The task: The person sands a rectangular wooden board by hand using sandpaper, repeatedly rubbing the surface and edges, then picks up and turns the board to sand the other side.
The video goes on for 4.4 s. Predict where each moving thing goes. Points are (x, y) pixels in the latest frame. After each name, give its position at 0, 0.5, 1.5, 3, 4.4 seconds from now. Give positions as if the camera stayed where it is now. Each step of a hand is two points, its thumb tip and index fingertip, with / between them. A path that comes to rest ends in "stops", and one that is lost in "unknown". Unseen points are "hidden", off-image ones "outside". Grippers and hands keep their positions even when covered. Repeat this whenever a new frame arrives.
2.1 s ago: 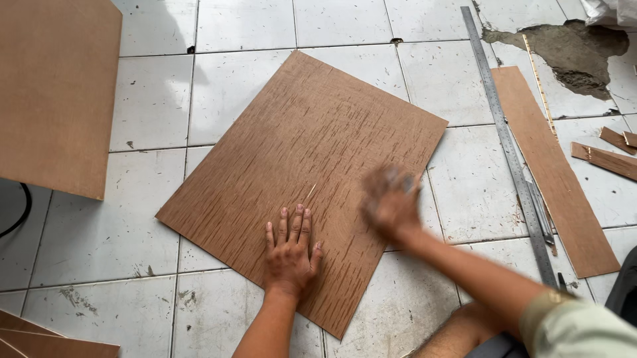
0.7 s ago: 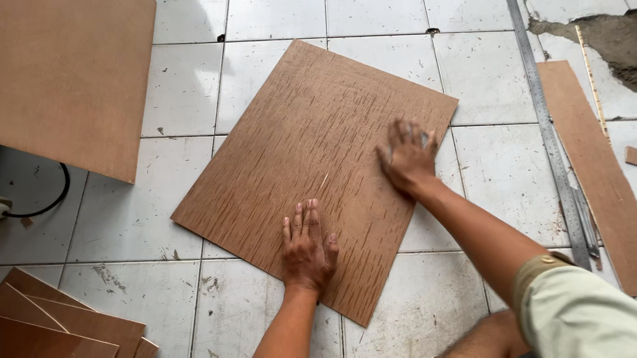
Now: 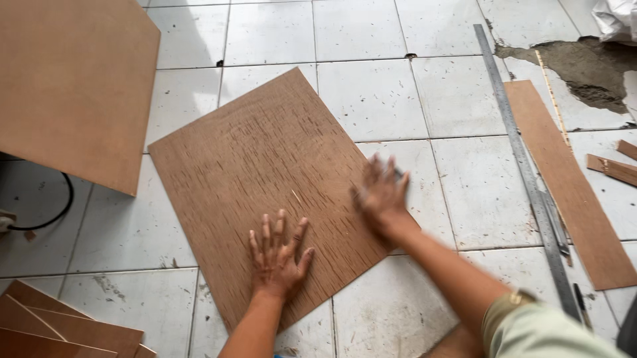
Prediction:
small piece of sandpaper: (390, 181) (397, 215) (371, 225) (318, 228) (339, 248)
left hand: (314, 251)/(305, 220) (310, 244)/(293, 213) (303, 244)/(293, 215) (299, 246)/(283, 217) (303, 243)/(284, 216)
right hand: (350, 189)/(367, 164) (361, 213)/(388, 188) (336, 229)/(360, 200) (293, 257)/(288, 225) (320, 255)/(334, 224)

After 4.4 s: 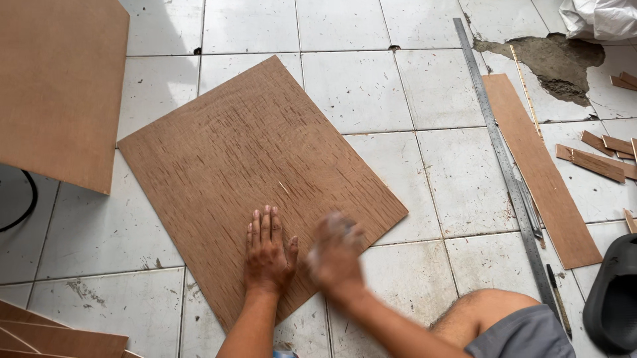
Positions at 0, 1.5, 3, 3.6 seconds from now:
rectangular plywood board with dark grain marks: (259, 189) (279, 192) (242, 213) (254, 213)
small piece of sandpaper: (330, 241) (372, 221) (367, 208) (359, 223)
left hand: (295, 237)/(274, 210) (322, 228)/(303, 196) (291, 238)/(277, 206) (274, 215)/(272, 205)
right hand: (311, 248)/(326, 217) (356, 229)/(357, 195) (328, 202)/(316, 173) (332, 188)/(340, 163)

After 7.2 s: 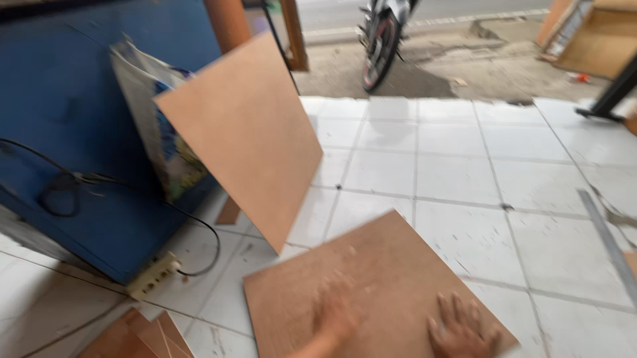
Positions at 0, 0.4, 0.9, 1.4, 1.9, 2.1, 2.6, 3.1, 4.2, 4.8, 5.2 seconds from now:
rectangular plywood board with dark grain marks: (366, 303) (360, 320) (358, 314) (362, 315) (360, 312) (361, 311) (363, 309) (366, 305) (387, 293) (383, 293) (398, 301)
small piece of sandpaper: hidden (505, 353) (508, 349) (497, 335) (497, 319) outside outside outside (439, 353) outside (480, 307)
left hand: (332, 295)/(337, 274) outside/(399, 342) outside/(396, 346) outside/(397, 345) outside/(394, 345) outside/(394, 345) outside/(396, 345) outside/(399, 343) (395, 356)/(391, 320) (396, 356)/(391, 320) outside/(427, 332)
right hand: (432, 318)/(442, 294) (477, 306)/(496, 288) (480, 306)/(501, 286) (464, 292)/(481, 274) (458, 289)/(486, 274) (411, 354)/(412, 316) outside/(423, 329) (430, 356)/(427, 317) (410, 340)/(419, 306) outside/(398, 322) (450, 305)/(456, 279)

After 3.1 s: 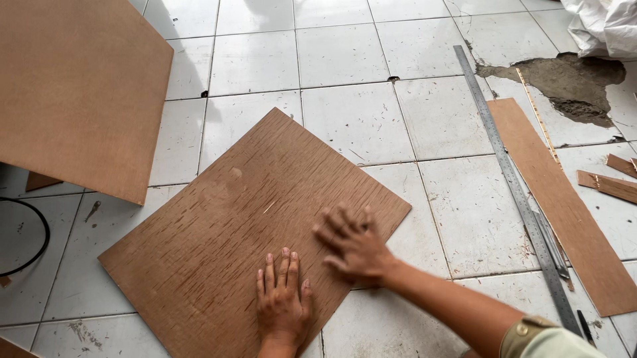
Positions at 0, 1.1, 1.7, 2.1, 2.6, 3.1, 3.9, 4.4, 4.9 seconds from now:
rectangular plywood board with dark grain marks: (253, 231) (275, 210) (271, 211) (287, 215) (292, 214) (271, 216) (282, 209) stops
small piece of sandpaper: (360, 251) (332, 252) (335, 261) (368, 193) (366, 210) (355, 233) (404, 203) (409, 202) (398, 206)
left hand: (310, 285)/(295, 255) (295, 268)/(284, 236) (296, 267)/(284, 236) (327, 271)/(321, 236) (316, 264)/(311, 231) (313, 253)/(298, 224) (314, 272)/(305, 240) stops
right hand: (326, 256)/(318, 222) (304, 250)/(309, 214) (294, 274)/(290, 237) (340, 201)/(343, 172) (332, 219)/(336, 185) (325, 236)/(337, 201) (368, 197)/(385, 168) (372, 195)/(387, 166) (365, 211)/(377, 181)

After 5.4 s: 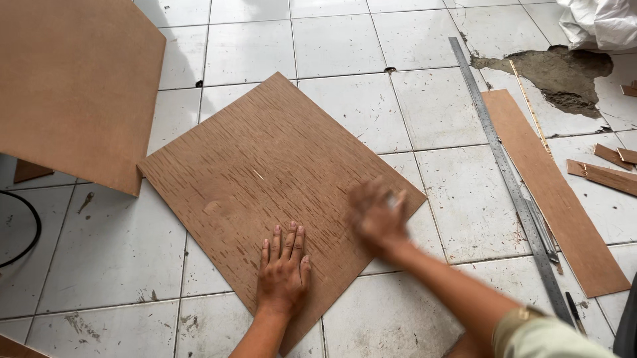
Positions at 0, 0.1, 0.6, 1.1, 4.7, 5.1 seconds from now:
rectangular plywood board with dark grain marks: (280, 197) (283, 197) (290, 223) (287, 215) (365, 258) (360, 253)
small piece of sandpaper: (380, 211) (411, 187) (397, 177) (380, 188) (350, 223) (291, 204)
left hand: (309, 259)/(303, 228) (310, 259)/(303, 229) (320, 265)/(323, 239) (311, 255)/(301, 222) (310, 266)/(288, 229) (312, 268)/(284, 236)
right hand: (348, 215)/(356, 183) (376, 176)/(390, 154) (356, 179)/(368, 147) (341, 206)/(342, 173) (331, 232)/(338, 193) (276, 209)/(277, 176)

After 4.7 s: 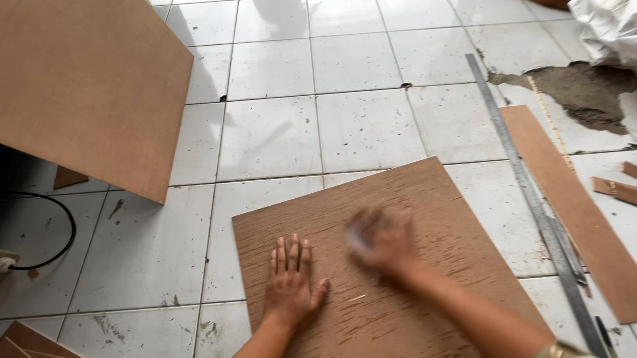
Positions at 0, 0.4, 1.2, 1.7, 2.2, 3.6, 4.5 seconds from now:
rectangular plywood board with dark grain marks: (383, 273) (377, 267) (376, 272) (382, 270) (374, 263) stops
small piece of sandpaper: (368, 237) (310, 216) (430, 192) (443, 192) (274, 220) (350, 236) (427, 230)
left hand: (328, 279)/(306, 241) (329, 281)/(302, 248) (331, 281)/(304, 247) (285, 304)/(258, 238) (265, 311)/(238, 243) stops
right hand: (349, 246)/(356, 207) (295, 221)/(296, 189) (424, 189)/(431, 173) (419, 177)/(438, 157) (259, 226)/(258, 201) (342, 246)/(343, 230) (406, 233)/(411, 214)

